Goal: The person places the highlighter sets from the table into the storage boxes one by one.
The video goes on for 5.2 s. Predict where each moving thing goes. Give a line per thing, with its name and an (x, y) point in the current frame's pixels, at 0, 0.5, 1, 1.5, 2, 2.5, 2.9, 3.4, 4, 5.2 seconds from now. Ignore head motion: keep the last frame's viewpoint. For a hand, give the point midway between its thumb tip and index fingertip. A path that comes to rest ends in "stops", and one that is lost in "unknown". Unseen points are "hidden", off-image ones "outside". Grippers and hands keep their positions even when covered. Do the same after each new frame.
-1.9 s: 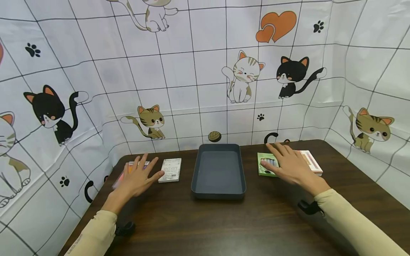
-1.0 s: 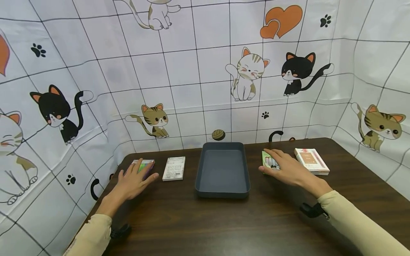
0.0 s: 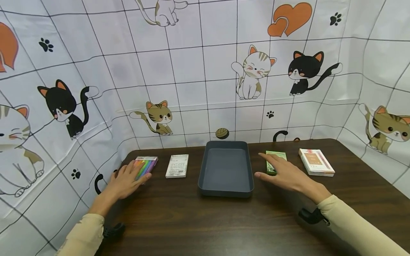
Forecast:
left hand: (145, 168) (139, 167) (138, 167) (137, 168) (138, 170) (140, 171) (139, 172) (139, 172) (140, 172) (135, 167)
right hand: (255, 163) (250, 169) (244, 174) stops

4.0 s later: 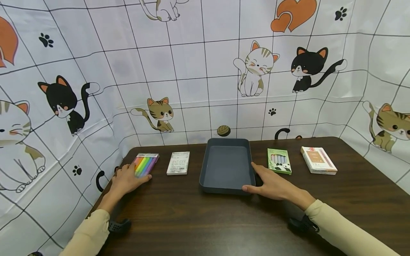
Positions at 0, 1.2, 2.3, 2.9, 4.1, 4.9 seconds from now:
clear pack of rainbow highlighters: (144, 165) (139, 162) (142, 163) (143, 164) (153, 154) (155, 153)
left hand: (141, 169) (136, 165) (137, 164) (139, 166) (149, 156) (151, 153)

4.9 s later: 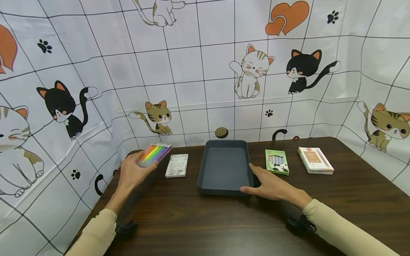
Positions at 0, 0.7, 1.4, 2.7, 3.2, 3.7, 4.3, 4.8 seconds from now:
clear pack of rainbow highlighters: (154, 155) (162, 153) (176, 151) (202, 152) (211, 155) (216, 158) (220, 164) (222, 175)
left hand: (149, 156) (157, 154) (170, 152) (196, 154) (204, 155) (209, 157) (210, 164) (213, 170)

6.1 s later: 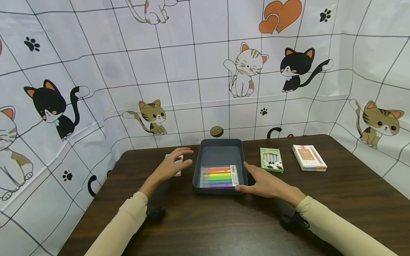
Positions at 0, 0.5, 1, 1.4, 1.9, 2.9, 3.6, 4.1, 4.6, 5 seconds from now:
white highlighter box with barcode: (174, 164) (174, 164) (174, 164) (174, 164) (174, 164) (173, 164) (175, 161) (180, 155) (185, 153) (190, 153)
left hand: (190, 157) (181, 157) (180, 160) (179, 161) (179, 163) (177, 164) (177, 161) (182, 157) (187, 155) (191, 156)

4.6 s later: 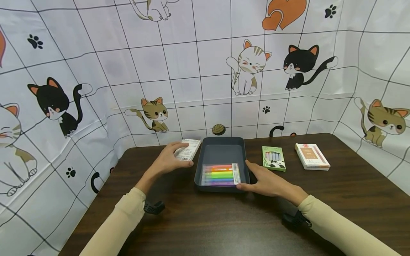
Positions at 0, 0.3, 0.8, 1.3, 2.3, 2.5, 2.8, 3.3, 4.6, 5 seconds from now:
white highlighter box with barcode: (187, 151) (191, 151) (193, 152) (203, 155) (217, 167) (219, 168) (222, 173) stops
left hand: (189, 153) (192, 154) (194, 155) (203, 159) (215, 172) (216, 173) (216, 173) (216, 168) (202, 166) (196, 172)

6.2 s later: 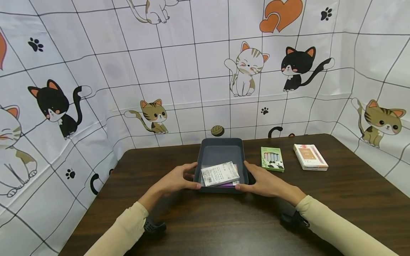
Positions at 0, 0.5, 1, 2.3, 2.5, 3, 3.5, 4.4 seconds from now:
right hand: (239, 172) (243, 168) (252, 162) (265, 159) (264, 159) (261, 157) (260, 157) (262, 160)

